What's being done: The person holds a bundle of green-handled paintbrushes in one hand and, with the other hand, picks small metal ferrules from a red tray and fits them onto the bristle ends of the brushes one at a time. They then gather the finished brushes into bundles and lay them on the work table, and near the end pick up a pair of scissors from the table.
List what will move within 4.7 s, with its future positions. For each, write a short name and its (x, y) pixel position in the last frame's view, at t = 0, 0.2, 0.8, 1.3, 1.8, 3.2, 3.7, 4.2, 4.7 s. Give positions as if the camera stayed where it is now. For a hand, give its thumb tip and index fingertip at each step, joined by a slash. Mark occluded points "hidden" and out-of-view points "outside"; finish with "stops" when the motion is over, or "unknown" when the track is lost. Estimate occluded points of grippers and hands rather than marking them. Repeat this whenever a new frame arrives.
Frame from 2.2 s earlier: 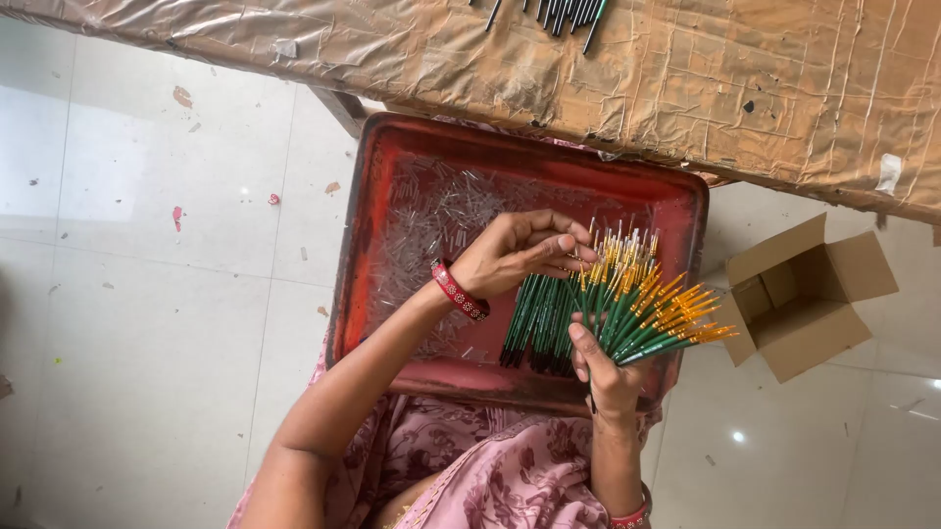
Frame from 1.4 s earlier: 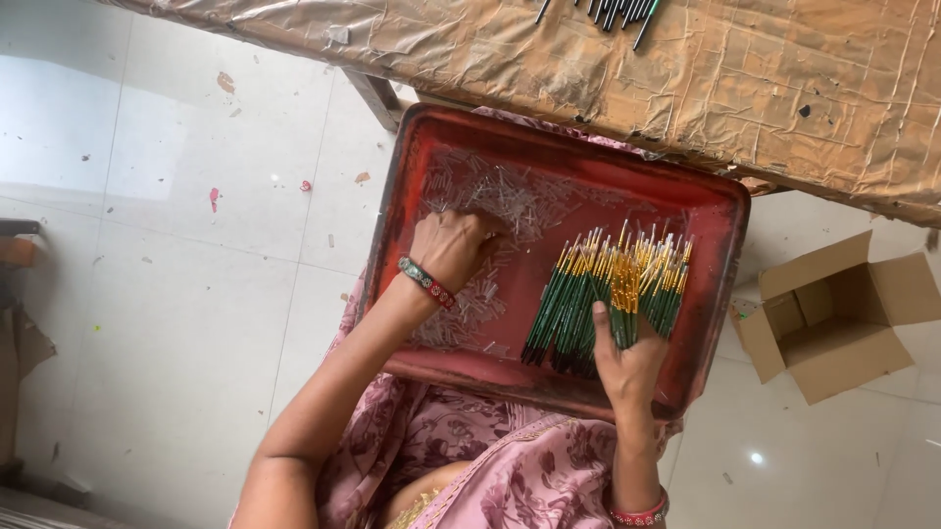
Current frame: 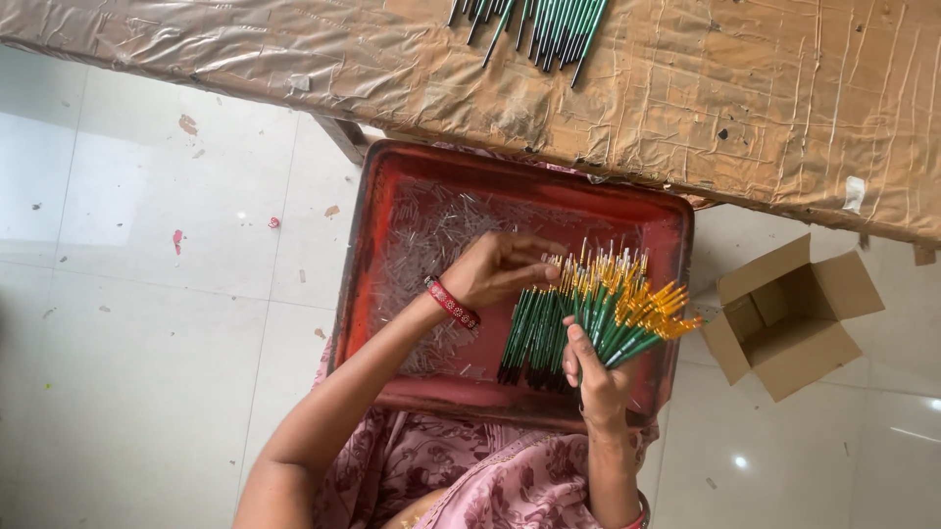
bundle of green-handled paintbrushes: (626, 331) (636, 346) (608, 342) (629, 330) (635, 345) (610, 340) (630, 331) (635, 342) (624, 328)
left hand: (549, 269)/(560, 253) (562, 262)/(578, 259) (560, 260)/(566, 252) (564, 271)/(570, 265) (570, 265)/(585, 267) (569, 267)/(573, 264) (560, 277)/(564, 266) (569, 266)/(580, 271) (546, 269)/(552, 243)

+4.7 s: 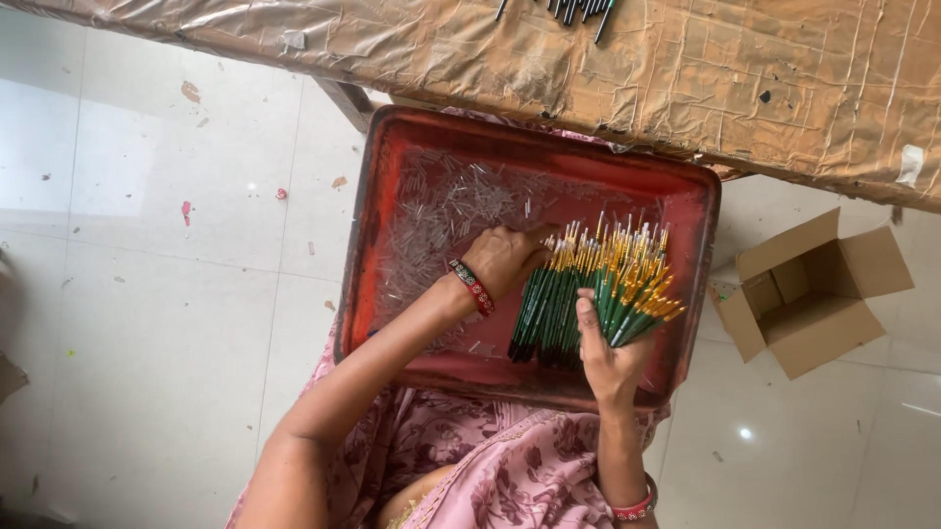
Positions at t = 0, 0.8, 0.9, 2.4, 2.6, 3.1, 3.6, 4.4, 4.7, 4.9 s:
bundle of green-handled paintbrushes: (629, 313) (640, 316) (630, 317) (629, 303) (641, 301) (642, 312) (642, 329) (635, 316) (637, 323) (636, 324)
left hand: (548, 253)/(553, 225) (569, 242)/(580, 242) (576, 255)/(573, 258) (528, 236)/(525, 234) (526, 224)/(520, 229) (550, 248)/(556, 243) (570, 232)/(588, 235) (565, 243)/(584, 241) (572, 234)/(590, 232) (576, 240)/(589, 241)
right hand: (585, 302)/(584, 295) (576, 316)/(577, 309) (574, 316)/(583, 306) (584, 309)/(574, 318) (599, 304)/(589, 314) (595, 308)/(594, 297) (585, 330)/(594, 326) (586, 309)/(585, 296) (575, 321)/(590, 322) (574, 321)/(589, 322)

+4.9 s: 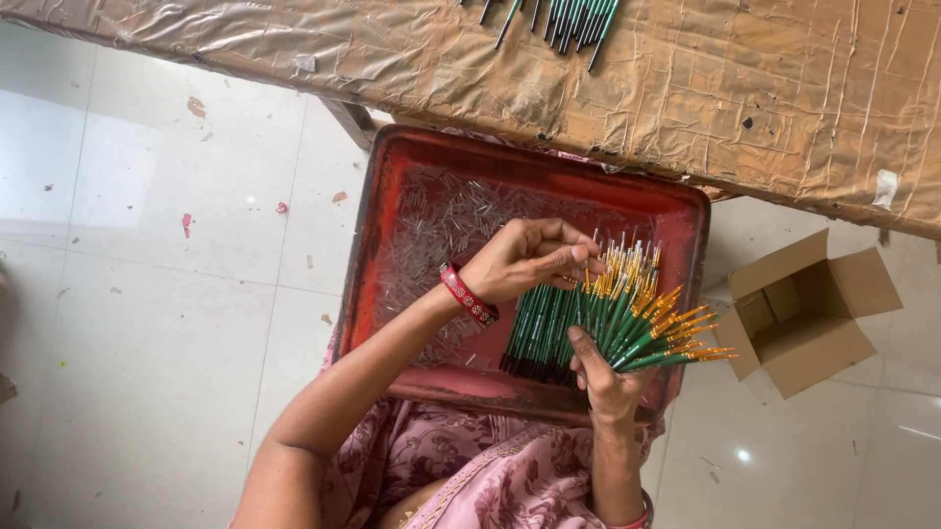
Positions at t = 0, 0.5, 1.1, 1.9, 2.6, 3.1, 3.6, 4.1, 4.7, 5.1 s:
bundle of green-handled paintbrushes: (637, 334) (619, 325) (640, 329) (619, 327) (643, 331) (628, 323) (643, 325) (621, 324) (594, 333) (606, 322)
left hand: (579, 249)/(591, 251) (544, 247)/(546, 238) (573, 255)/(587, 252) (551, 257)/(557, 240) (577, 250)/(591, 253) (554, 262)/(554, 254) (572, 238)/(593, 235) (569, 247)/(576, 243) (487, 197)/(499, 181) (517, 239)/(504, 225)
right hand: (576, 329)/(591, 331) (571, 314)/(571, 308) (579, 329)/(591, 322) (574, 310)/(578, 301) (583, 326)/(589, 321) (582, 312)/(584, 304) (584, 325)/(591, 320) (577, 315)/(578, 310) (561, 342)/(552, 343) (573, 326)/(563, 331)

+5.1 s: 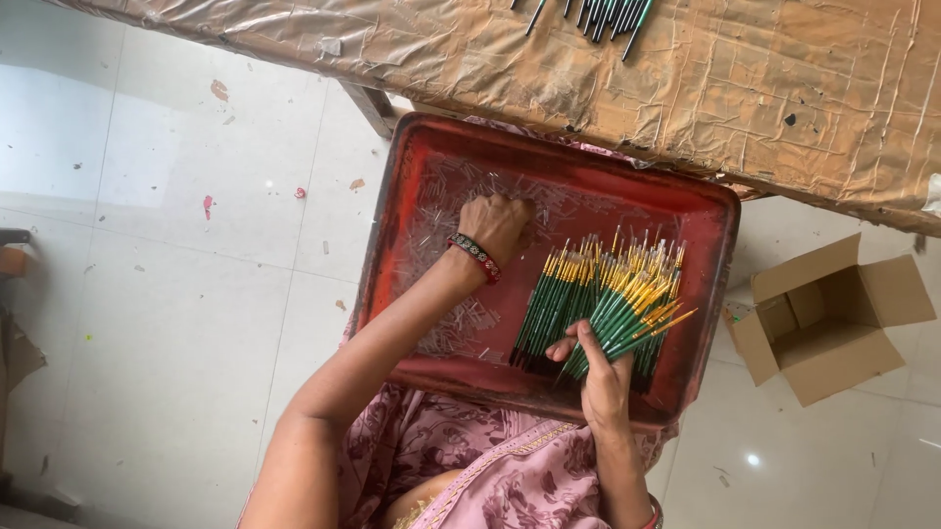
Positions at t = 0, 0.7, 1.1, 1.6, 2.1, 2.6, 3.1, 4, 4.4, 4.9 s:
bundle of green-handled paintbrushes: (619, 323) (662, 314) (660, 311) (657, 332) (659, 333) (621, 323) (652, 332) (652, 319) (656, 333) (634, 317)
left hand: (529, 237)/(516, 222) (531, 233)/(527, 229) (541, 250)/(544, 244) (589, 236)/(611, 233) (586, 232)/(603, 230) (572, 253)/(576, 228) (587, 246)/(605, 243) (578, 274)/(584, 259) (589, 238)/(607, 236) (583, 261)/(581, 247)
right hand: (585, 326)/(574, 331) (628, 308)/(622, 300) (620, 311)/(609, 303) (599, 332)/(604, 329) (602, 332)/(609, 326) (590, 313)/(596, 305) (594, 327)/(601, 321) (609, 310)/(605, 299) (597, 331)/(603, 318) (599, 304)/(611, 292)

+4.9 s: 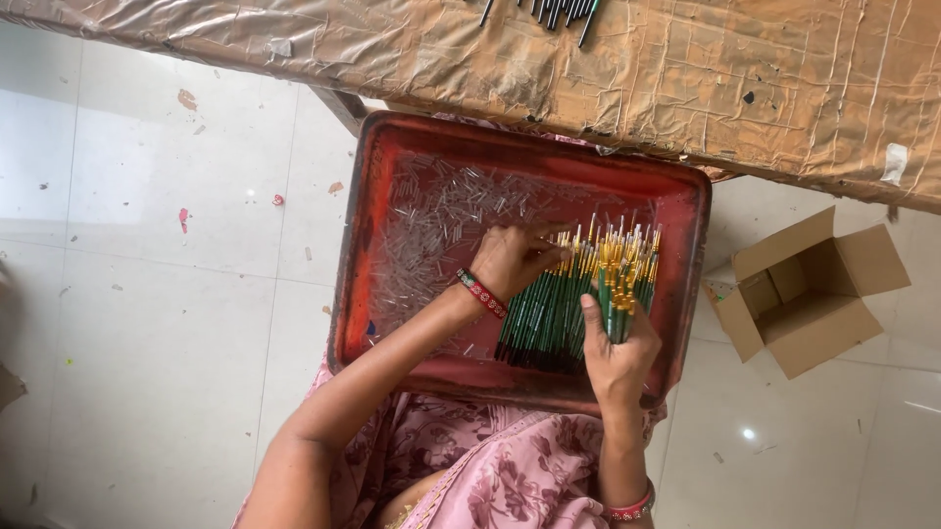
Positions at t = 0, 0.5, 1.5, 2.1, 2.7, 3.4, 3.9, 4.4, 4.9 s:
bundle of green-handled paintbrushes: (617, 309) (637, 319) (653, 313) (646, 308) (632, 303) (640, 318) (642, 323) (626, 306) (646, 324)
left hand: (565, 255)/(562, 241) (567, 241)/(585, 238) (491, 178)/(495, 181) (506, 196)/(506, 198) (544, 256)/(555, 246) (566, 243)/(570, 227) (570, 229)/(588, 224) (545, 254)/(557, 217) (574, 233)/(588, 237)
right hand: (582, 298)/(593, 284) (583, 319)/(588, 308) (615, 304)/(627, 286) (608, 306)/(605, 295) (588, 301)/(577, 294) (588, 311)/(586, 312) (583, 320)/(589, 318) (591, 295)/(595, 283) (587, 326)/(597, 316)

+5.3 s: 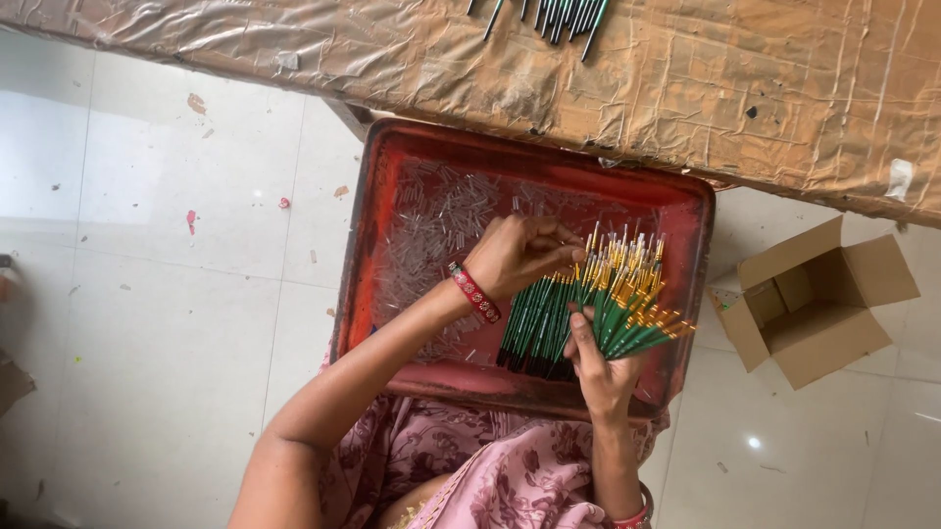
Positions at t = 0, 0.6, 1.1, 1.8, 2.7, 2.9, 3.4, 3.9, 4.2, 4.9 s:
bundle of green-handled paintbrushes: (626, 329) (625, 315) (574, 322) (632, 321) (631, 320) (632, 316) (637, 327) (654, 306) (649, 307) (630, 317)
left hand: (576, 255)/(574, 246) (450, 219)/(462, 228) (495, 246)/(489, 252) (557, 255)/(570, 250) (552, 267)/(547, 253) (563, 259)/(571, 257) (571, 249)/(587, 252) (469, 224)/(467, 224) (438, 252)/(431, 237) (523, 257)/(528, 250)
right hand: (582, 321)/(583, 314) (605, 309)/(591, 310) (545, 329)/(529, 333) (582, 322)/(577, 319) (592, 304)/(599, 294) (597, 311)/(592, 304) (583, 327)/(591, 320) (629, 302)/(648, 310) (621, 302)/(617, 292) (593, 311)/(578, 297)

